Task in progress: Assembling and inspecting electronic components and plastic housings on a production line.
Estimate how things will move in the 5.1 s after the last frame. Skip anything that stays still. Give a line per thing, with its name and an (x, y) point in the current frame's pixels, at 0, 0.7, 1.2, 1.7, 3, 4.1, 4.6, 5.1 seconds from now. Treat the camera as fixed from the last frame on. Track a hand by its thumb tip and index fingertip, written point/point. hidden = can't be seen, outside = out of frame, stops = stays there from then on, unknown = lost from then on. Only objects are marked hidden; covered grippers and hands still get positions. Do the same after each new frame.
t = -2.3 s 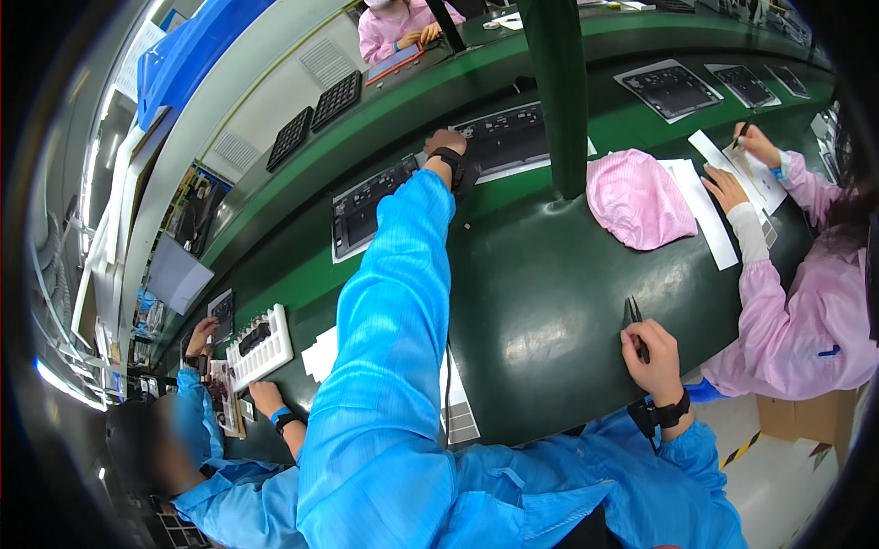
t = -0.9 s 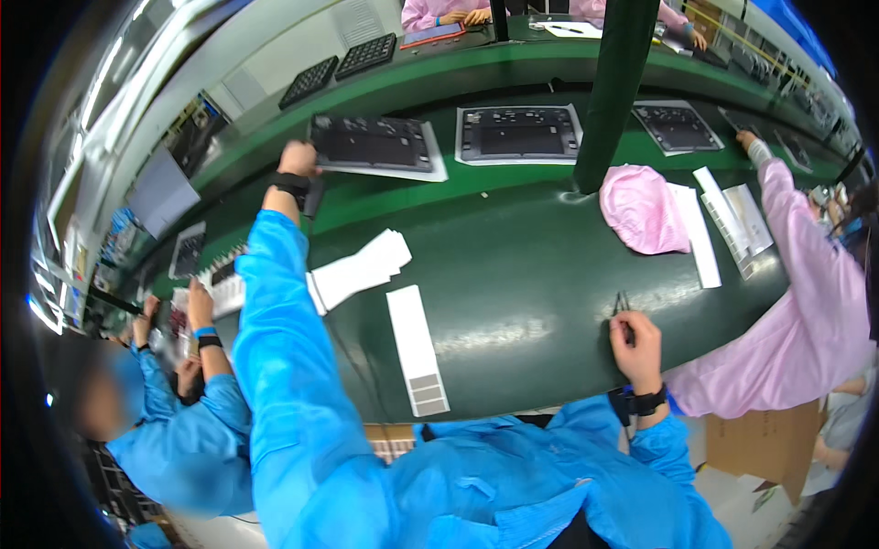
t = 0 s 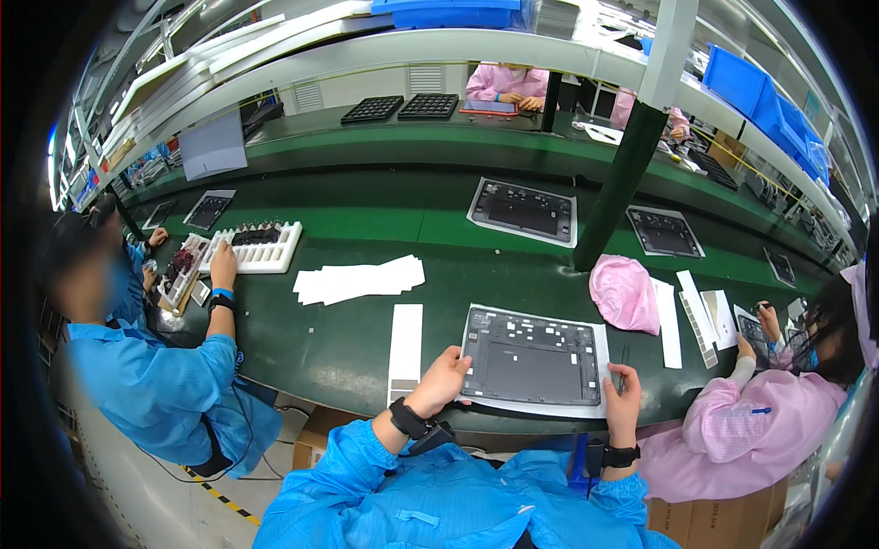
black tweezers: (622, 368) (611, 382) (618, 370) (478, 381) (499, 370) (512, 377) (531, 363) (460, 369)
left hand: (470, 356)/(475, 361) (431, 394)/(429, 360) (443, 401)/(438, 362) (441, 404)/(444, 372) (439, 399)/(445, 370) (477, 416)/(470, 381) (431, 394)/(429, 364) unknown
right hand: (608, 379)/(612, 369) (603, 394)/(604, 379) (613, 366)/(607, 359) (473, 378)/(471, 378) (499, 365)/(493, 358) (502, 374)/(500, 372) (532, 356)/(525, 359) (455, 368)/(453, 368)

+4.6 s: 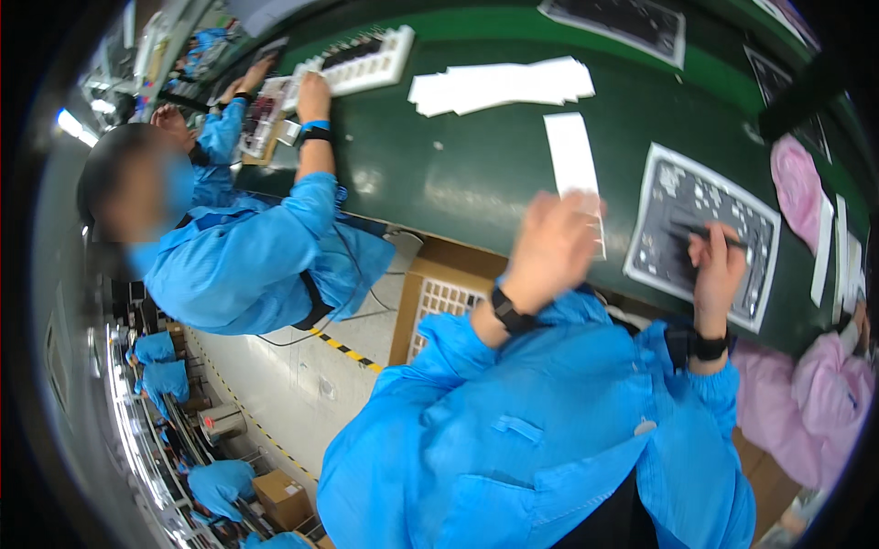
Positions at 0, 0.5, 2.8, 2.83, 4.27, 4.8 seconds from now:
black tweezers: (711, 236) (634, 219) (772, 306) (772, 305) (624, 197) (623, 208)
right hand: (715, 228)/(704, 227) (629, 216)/(625, 215) (771, 299)/(771, 293) (771, 299)/(771, 293) (621, 195)/(615, 194) (617, 202)/(611, 204)

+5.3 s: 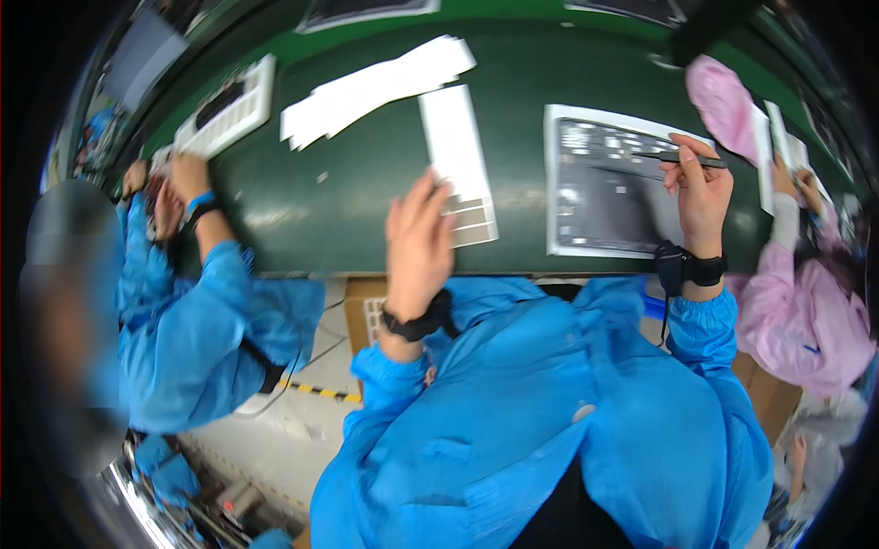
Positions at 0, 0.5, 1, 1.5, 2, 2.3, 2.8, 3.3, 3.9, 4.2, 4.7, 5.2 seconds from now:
black tweezers: (683, 159) (729, 185) (722, 185) (735, 183) (714, 206) stops
black tablet housing on white sheet: (625, 185) (625, 185) (625, 185) (625, 185) (639, 189) (636, 188) (639, 169) outside outside (668, 12) stops
black tablet housing on white sheet: (625, 7) (625, 7) (625, 7) (625, 7) (625, 7) (625, 7) (625, 7) (625, 7) (625, 7) (625, 7) outside outside
left hand: (451, 219)/(445, 186) (688, 269)/(691, 233) (682, 243)/(687, 209) (685, 225)/(688, 189) (562, 169)/(535, 166) (544, 163)/(525, 161) (555, 115)/(556, 140) outside outside outside outside outside
right hand: (683, 148)/(670, 135) (727, 177)/(720, 166) (719, 179)/(715, 170) (734, 174)/(730, 167) (704, 202)/(708, 192) (701, 205)/(704, 195) (699, 203)/(702, 197) (708, 206)/(709, 204) (698, 211)/(701, 205) (704, 216)/(707, 211) (702, 207)/(703, 202) (703, 204)/(702, 194)

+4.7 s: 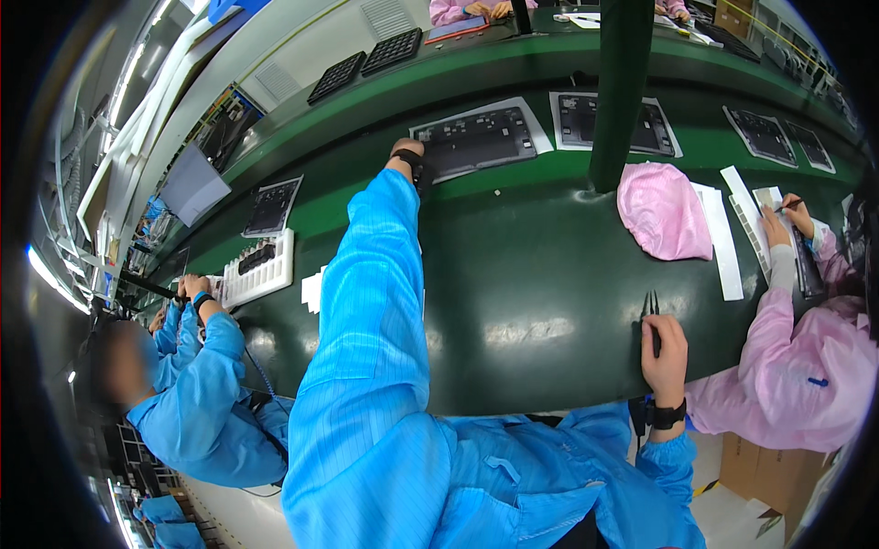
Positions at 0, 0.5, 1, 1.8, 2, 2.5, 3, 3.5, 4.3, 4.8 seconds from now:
black tweezers: (652, 324) (652, 321) (657, 326) (665, 334) (529, 368) (484, 367) (481, 371) (537, 371) (531, 379) (538, 348)
black tablet housing on white sheet: (477, 139) (380, 164) (547, 345) (535, 350) stops
left hand: (392, 143)/(391, 146) (302, 164)/(305, 154) (473, 320)/(470, 307) (458, 396)/(440, 362) (470, 394)/(451, 356) (473, 396)/(449, 353) (474, 397)/(450, 353) (447, 393)/(444, 373) (498, 413)/(489, 384) (438, 397)/(428, 374)
right hand: (644, 326)/(644, 320) (642, 323)/(640, 314) (661, 322)/(656, 313) (672, 330)/(658, 318) (525, 363)/(520, 356) (475, 367)/(475, 365) (470, 371)/(469, 364) (529, 363)/(524, 354) (518, 376)/(516, 370) (534, 341)/(528, 342)

